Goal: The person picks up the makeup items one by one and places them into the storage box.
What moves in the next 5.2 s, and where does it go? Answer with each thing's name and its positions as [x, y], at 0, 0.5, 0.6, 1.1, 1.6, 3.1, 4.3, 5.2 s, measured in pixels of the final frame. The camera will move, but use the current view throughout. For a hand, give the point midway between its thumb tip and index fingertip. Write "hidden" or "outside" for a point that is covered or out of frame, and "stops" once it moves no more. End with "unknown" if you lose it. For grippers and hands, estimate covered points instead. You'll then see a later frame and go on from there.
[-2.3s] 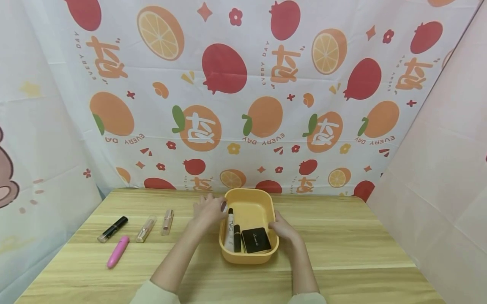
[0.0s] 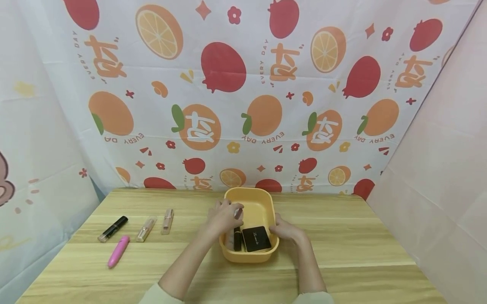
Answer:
round white powder compact: [238, 214] [241, 215] [241, 216] [242, 215] [244, 216] [251, 226] [259, 231] [260, 234]
left hand: [231, 216] [233, 218] [233, 217] [234, 218] [235, 217] [243, 230] [251, 233] [252, 237]

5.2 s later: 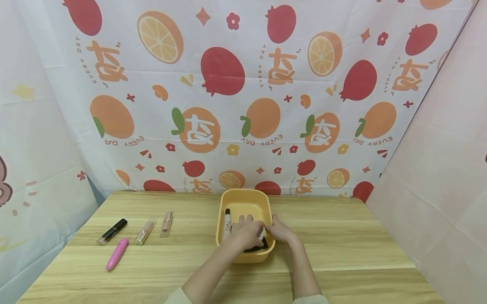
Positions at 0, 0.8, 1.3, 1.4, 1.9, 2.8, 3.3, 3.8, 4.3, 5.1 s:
left hand: [251, 238] [248, 231] [245, 226] [244, 225] [238, 222] [213, 207] [198, 206] [184, 209] [170, 213] [154, 218]

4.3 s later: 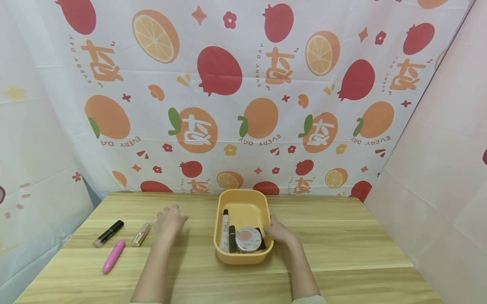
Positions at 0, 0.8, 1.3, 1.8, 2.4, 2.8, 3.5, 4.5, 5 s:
pink lip gloss tube with clear base: hidden hidden hidden hidden [183, 212] [188, 210] [191, 208] [196, 206] [200, 204]
left hand: [167, 214] [151, 219] [153, 216] unknown

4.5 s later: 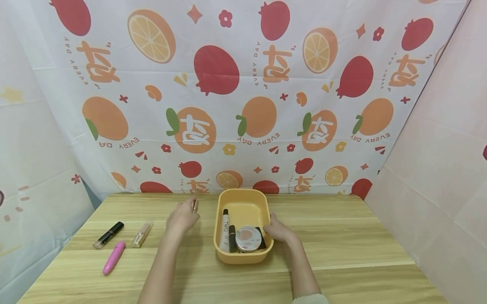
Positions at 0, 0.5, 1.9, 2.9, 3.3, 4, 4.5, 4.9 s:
pink lip gloss tube with clear base: [195, 206] [199, 205] [209, 208] [218, 212] [221, 212] [228, 206] [232, 200] [232, 201]
left hand: [181, 207] [186, 204] [197, 208] [207, 211] [210, 213] [216, 208] [221, 204] [222, 207]

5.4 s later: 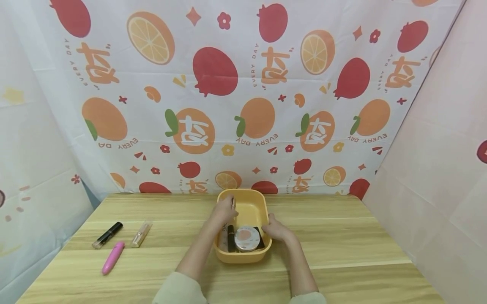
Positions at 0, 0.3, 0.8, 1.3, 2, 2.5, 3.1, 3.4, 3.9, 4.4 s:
pink lip gloss tube with clear base: [233, 203] [233, 205] [235, 209] [238, 220] stops
left hand: [222, 207] [222, 207] [224, 210] [226, 207] [224, 204] [220, 198] [211, 191] [202, 190] [188, 193] [167, 201]

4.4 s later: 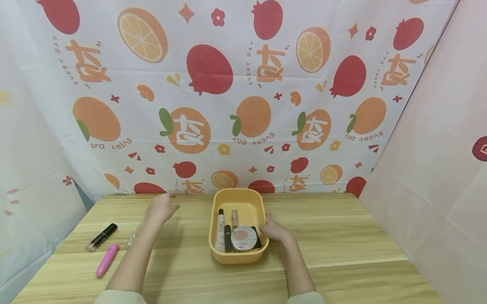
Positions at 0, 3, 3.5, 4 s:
beige concealer tube: [133, 239] hidden [158, 204] [163, 202]

